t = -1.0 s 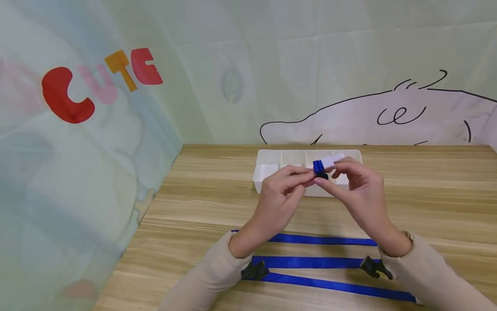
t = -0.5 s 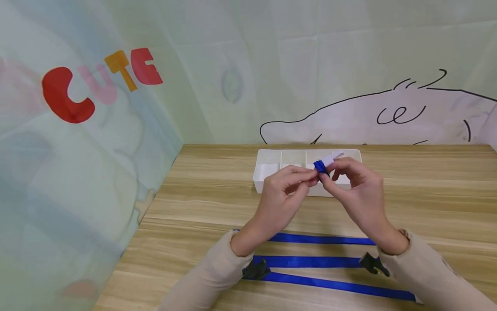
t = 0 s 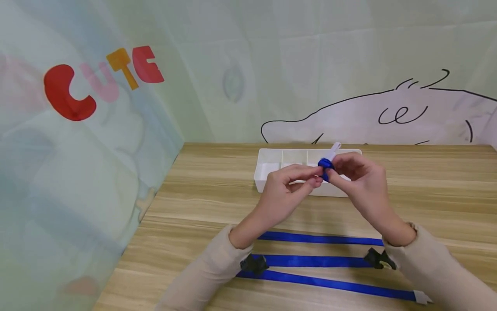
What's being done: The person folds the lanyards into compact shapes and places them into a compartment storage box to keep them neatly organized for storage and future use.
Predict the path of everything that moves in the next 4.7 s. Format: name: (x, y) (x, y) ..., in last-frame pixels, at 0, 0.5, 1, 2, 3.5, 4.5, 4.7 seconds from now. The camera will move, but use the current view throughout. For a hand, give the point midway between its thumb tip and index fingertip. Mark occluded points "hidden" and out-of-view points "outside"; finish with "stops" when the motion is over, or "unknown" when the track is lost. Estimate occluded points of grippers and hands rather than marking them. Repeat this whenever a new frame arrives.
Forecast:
blue lanyard with white clip: (326, 167) (333, 166) (347, 162) (357, 157) (351, 160) (344, 169) (344, 171)
left hand: (310, 175) (293, 166) (263, 157) (248, 155) stops
right hand: (318, 168) (326, 165) (339, 162) (348, 156) (344, 159) (333, 168) (331, 170)

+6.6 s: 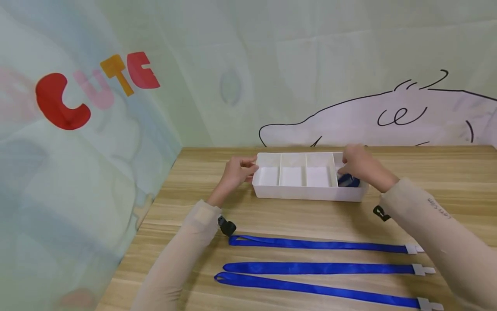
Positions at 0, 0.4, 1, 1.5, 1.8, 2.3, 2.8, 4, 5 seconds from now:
left hand: (249, 162) (249, 162) (249, 161) (246, 161) (244, 166) (240, 178) (236, 192) (231, 230) (226, 238)
right hand: (331, 170) (335, 161) (344, 159) (353, 167) (359, 178) (374, 197) (381, 216) (394, 244) (394, 247)

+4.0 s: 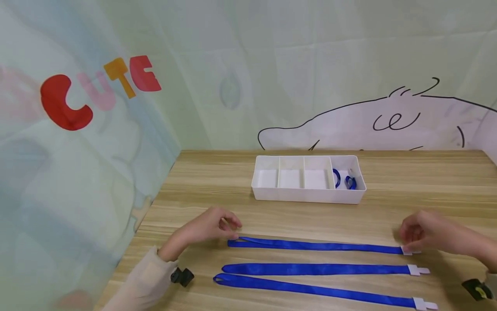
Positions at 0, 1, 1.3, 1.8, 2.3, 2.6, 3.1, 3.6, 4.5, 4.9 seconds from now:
left hand: (231, 231) (225, 239) (224, 239) (222, 237) (221, 233) (220, 230) (222, 226) (224, 223) (226, 226) (227, 227)

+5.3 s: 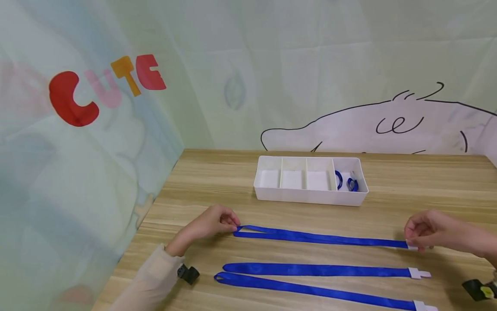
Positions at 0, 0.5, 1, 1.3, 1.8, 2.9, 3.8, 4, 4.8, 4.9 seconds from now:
blue lanyard with white clip: (322, 238) (322, 239) (323, 238) (322, 237) (322, 234) (315, 228) (307, 231) (305, 226) (301, 210) (301, 205)
left hand: (229, 225) (226, 224) (224, 223) (223, 224) (223, 218) (241, 199) (267, 191) (275, 191) (291, 184) (292, 182)
right hand: (395, 240) (396, 238) (396, 237) (397, 236) (398, 232) (375, 211) (337, 204) (327, 199) (301, 184) (299, 183)

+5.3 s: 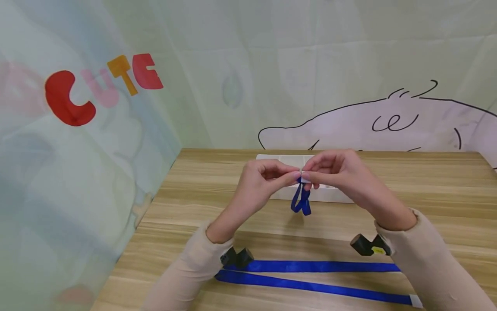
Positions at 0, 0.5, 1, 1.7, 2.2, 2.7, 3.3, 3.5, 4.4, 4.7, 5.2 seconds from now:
blue lanyard with white clip: (301, 199) (302, 197) (303, 199) (303, 200) (307, 194) (316, 181) (328, 177) (329, 180) (323, 184) stops
left hand: (289, 174) (291, 172) (293, 178) (298, 180) (295, 187) (287, 197) (275, 189) (268, 188) (261, 181) (260, 183) (256, 179)
right hand: (294, 174) (293, 171) (294, 175) (299, 171) (310, 168) (335, 161) (365, 163) (368, 172) (358, 185) (358, 184) (354, 184)

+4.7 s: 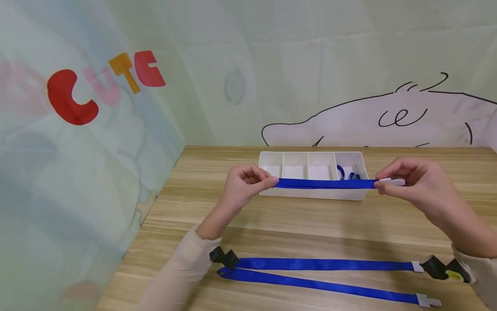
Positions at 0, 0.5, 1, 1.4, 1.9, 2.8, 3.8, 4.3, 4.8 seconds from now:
blue lanyard with white clip: (327, 184) (324, 182) (324, 186) (321, 186) (321, 189) (323, 184) (322, 176) (322, 173) (321, 179)
left hand: (263, 181) (259, 177) (267, 176) (290, 179) (308, 183) (310, 181) (308, 175) stops
right hand: (363, 182) (359, 182) (348, 183) (339, 183) (320, 182) (313, 180) stops

